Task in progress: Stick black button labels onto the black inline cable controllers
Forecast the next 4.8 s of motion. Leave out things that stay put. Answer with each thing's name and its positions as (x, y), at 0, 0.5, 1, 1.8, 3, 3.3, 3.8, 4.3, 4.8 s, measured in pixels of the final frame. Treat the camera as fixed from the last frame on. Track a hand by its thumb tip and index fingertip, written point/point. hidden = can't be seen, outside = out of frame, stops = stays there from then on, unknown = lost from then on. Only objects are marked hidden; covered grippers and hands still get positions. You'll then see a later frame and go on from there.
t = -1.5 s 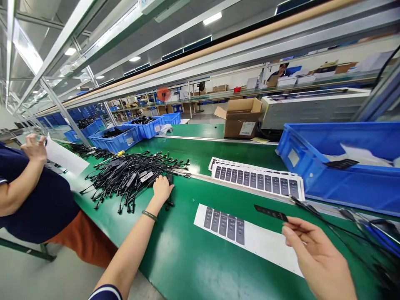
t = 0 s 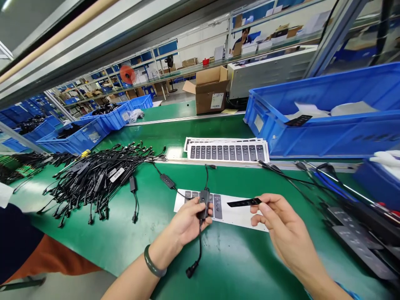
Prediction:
black inline cable controller: (204, 203) (229, 221) (232, 224) (233, 227) (230, 228) (301, 217) hidden hidden hidden
black inline cable controller: (167, 181) (167, 181) (167, 181) (167, 181) (167, 181) (167, 181) (167, 181) (162, 183) (211, 202)
black button label: (244, 203) (241, 222) (235, 227) (235, 230) (230, 228) (302, 217) hidden hidden hidden
black button label: (217, 207) (217, 207) (217, 207) (217, 207) (217, 207) (217, 207) (217, 207) (244, 205) (245, 207)
left hand: (209, 205)/(207, 199) (242, 246)/(235, 217) (244, 247)/(240, 221) (244, 247)/(240, 220) (237, 228)/(242, 239) (217, 213)/(215, 202) (195, 214)/(200, 211) (171, 185)/(157, 175) (218, 207)/(216, 207)
right hand: (261, 203)/(258, 202) (243, 211)/(245, 212) (234, 214)/(238, 214) (232, 214)/(235, 213) (227, 220)/(223, 200) (289, 198)/(280, 187) (214, 202)/(212, 198) (254, 201)/(253, 202) (253, 205)/(253, 203)

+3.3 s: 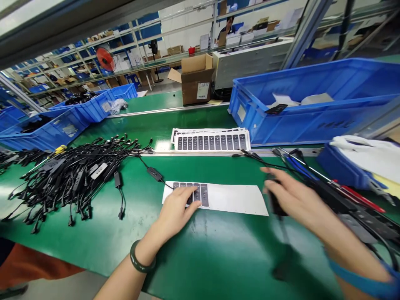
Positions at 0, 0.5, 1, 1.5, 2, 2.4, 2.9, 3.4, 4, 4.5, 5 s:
black inline cable controller: (155, 174) (155, 174) (149, 177) (198, 192) (213, 209) (217, 211) (217, 211) (218, 212) (218, 209) (214, 213) (235, 198)
black button label: (204, 195) (204, 195) (228, 192) (229, 194) (225, 207) (220, 212) (220, 212) (219, 213) (218, 209) (214, 213) (235, 198)
left hand: (204, 202)/(202, 191) (183, 205)/(187, 202) (158, 178)/(144, 169) (204, 196)/(202, 196) (220, 223)/(213, 207) (223, 225)/(217, 210) (223, 225)/(218, 211) (223, 222)/(217, 213) (226, 223)/(217, 212) (218, 211)/(213, 216) (226, 225)/(218, 209)
right hand: (266, 182)/(259, 172) (201, 191)/(199, 187) (237, 188)/(236, 188) (237, 192)/(237, 189) (222, 195)/(225, 194) (217, 199)/(220, 197) (215, 199)/(220, 197) (215, 200)/(218, 197) (210, 210)/(215, 187) (217, 199)/(209, 196) (239, 191)/(231, 178)

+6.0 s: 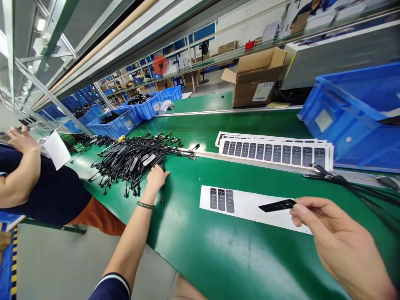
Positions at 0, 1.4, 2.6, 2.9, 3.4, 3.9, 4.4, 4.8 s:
black inline cable controller: (161, 170) (261, 221) (264, 224) (265, 225) (264, 226) (264, 226) (266, 223) (262, 225)
black button label: hidden (270, 224) (268, 227) (268, 228) (267, 229) (267, 228) (266, 224) (261, 225)
left hand: (173, 171)/(169, 167) (273, 248)/(277, 217) (277, 251)/(281, 223) (275, 249)/(281, 223) (275, 249)/(280, 223) (279, 251)/(280, 224) (283, 249)/(282, 240) (273, 227)/(277, 241)

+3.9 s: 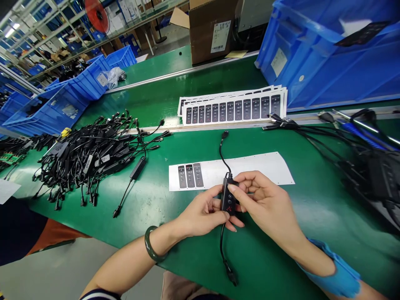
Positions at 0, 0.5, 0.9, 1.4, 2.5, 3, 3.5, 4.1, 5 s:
black inline cable controller: (227, 197) (230, 193) (226, 196) (293, 176) hidden hidden hidden hidden hidden
black inline cable controller: (138, 169) (138, 169) (138, 169) (138, 169) (148, 151) (224, 192) (228, 195) stops
black button label: (231, 197) (230, 193) (226, 196) (293, 176) hidden hidden hidden hidden hidden
black button label: (198, 175) (198, 175) (198, 175) (198, 175) hidden (237, 192) (231, 197) stops
left hand: (242, 220)/(242, 189) (245, 222)/(244, 206) (235, 199)/(240, 207) (234, 210)/(236, 198) (149, 157)/(153, 155) (238, 217)/(234, 181) (243, 220)/(240, 186) stops
right hand: (229, 186)/(235, 181) (218, 200)/(220, 185) (234, 181)/(224, 193) (297, 162)/(290, 144) unknown

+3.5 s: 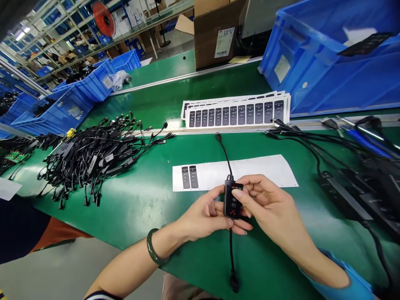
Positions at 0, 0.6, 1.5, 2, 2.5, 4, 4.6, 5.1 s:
black inline cable controller: hidden hidden hidden hidden hidden (109, 163) (214, 187) (224, 195)
black button label: (193, 177) (193, 177) (193, 177) (193, 177) (193, 177) (227, 173) (233, 189) (227, 196)
left hand: (246, 224)/(243, 190) (246, 222)/(244, 190) (247, 222)/(244, 192) (238, 205)/(242, 207) (219, 211)/(220, 198) (115, 162)/(116, 158) (227, 207)/(220, 179) (237, 220)/(234, 188)
right hand: (232, 189)/(237, 186) (232, 189)/(236, 187) (228, 193)/(235, 170) (236, 184)/(224, 178) unknown

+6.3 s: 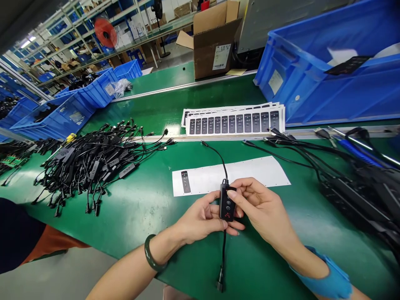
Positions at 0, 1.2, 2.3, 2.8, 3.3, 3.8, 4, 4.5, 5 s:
black inline cable controller: (127, 170) (127, 170) (127, 170) (127, 170) (127, 170) (127, 170) (127, 170) (133, 168) (208, 188)
black button label: (186, 182) (186, 182) (186, 182) (186, 182) (186, 182) (187, 183) (184, 188) (223, 182) (237, 190)
left hand: (237, 226)/(236, 196) (239, 223)/(237, 195) (233, 209)/(237, 207) (178, 194)/(178, 173) (180, 193)/(180, 171) (181, 193)/(181, 172) (183, 195)/(180, 172) (134, 176)/(132, 170) (218, 206)/(213, 184)
right hand: (228, 191)/(231, 189) (228, 192)/(230, 191) (224, 198)/(218, 180) (285, 174)/(285, 167) (187, 182)/(184, 170) (184, 174)/(184, 174) (184, 179)/(186, 182) (234, 183)/(236, 178) (245, 180)/(246, 179)

